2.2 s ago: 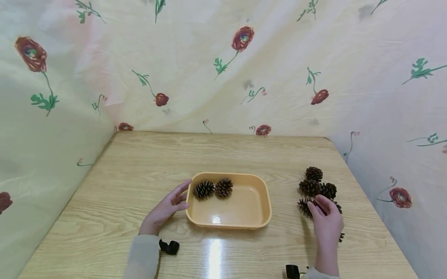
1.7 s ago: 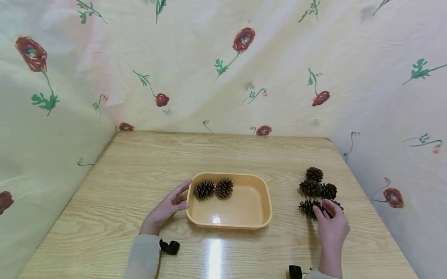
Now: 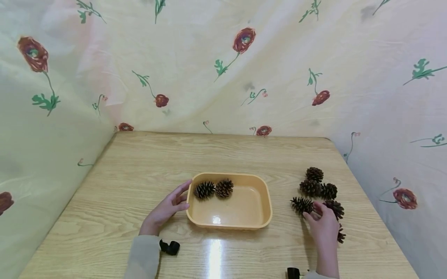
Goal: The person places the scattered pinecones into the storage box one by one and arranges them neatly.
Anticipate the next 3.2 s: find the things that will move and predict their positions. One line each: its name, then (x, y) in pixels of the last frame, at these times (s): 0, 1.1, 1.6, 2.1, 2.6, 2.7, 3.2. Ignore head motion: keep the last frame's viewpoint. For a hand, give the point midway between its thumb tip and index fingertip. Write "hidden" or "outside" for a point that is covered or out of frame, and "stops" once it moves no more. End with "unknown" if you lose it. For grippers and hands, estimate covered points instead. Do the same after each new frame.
brown pinecone: (302, 205) (300, 205) (300, 201) (292, 193) (268, 189) (265, 189) (255, 188)
right hand: (321, 208) (318, 206) (318, 204) (310, 196) (285, 193) (282, 192) (271, 190)

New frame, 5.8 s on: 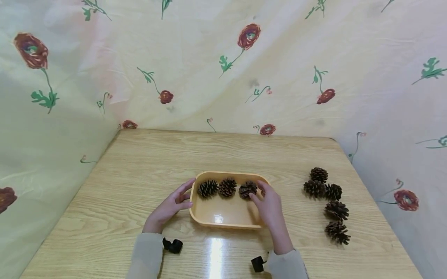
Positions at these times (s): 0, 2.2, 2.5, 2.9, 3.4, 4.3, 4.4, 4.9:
brown pinecone: (337, 232) (337, 232) (337, 232) (337, 232) (337, 232) (337, 232) (337, 232) (328, 223)
right hand: (265, 188) (318, 196) (334, 203) (350, 211) (359, 225) (351, 229) (351, 229) (341, 218)

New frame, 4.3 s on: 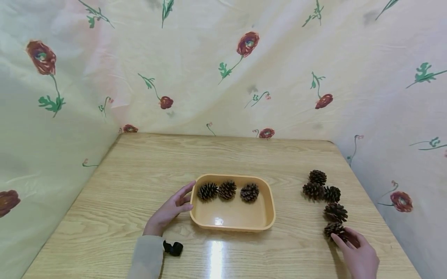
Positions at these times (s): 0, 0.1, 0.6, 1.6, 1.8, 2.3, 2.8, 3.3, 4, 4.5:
brown pinecone: (335, 232) (335, 232) (326, 222) (284, 199) (278, 196) (264, 191) (256, 191) (250, 190) (249, 190) (259, 190)
right hand: (350, 231) (350, 231) (340, 220) (298, 199) (291, 195) (277, 191) (269, 191) (263, 191) (262, 190) (271, 190)

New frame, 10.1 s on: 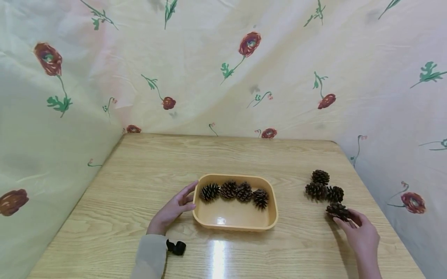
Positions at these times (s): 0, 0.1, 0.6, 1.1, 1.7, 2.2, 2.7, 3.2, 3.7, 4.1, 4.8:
brown pinecone: (337, 212) (336, 212) (321, 209) (306, 204) (282, 203) (263, 205) (242, 206) (225, 206) (212, 207) (211, 209) (209, 213)
right hand: (353, 212) (351, 212) (335, 210) (320, 205) (297, 204) (277, 205) (255, 207) (238, 208) (226, 209) (225, 210) (224, 212)

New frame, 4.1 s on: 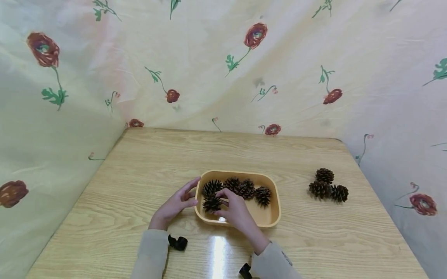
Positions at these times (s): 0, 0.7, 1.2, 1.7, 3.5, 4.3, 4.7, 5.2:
right hand: (226, 206) (225, 208) (223, 208) (229, 202) (321, 183) (354, 184) (355, 186) (353, 190)

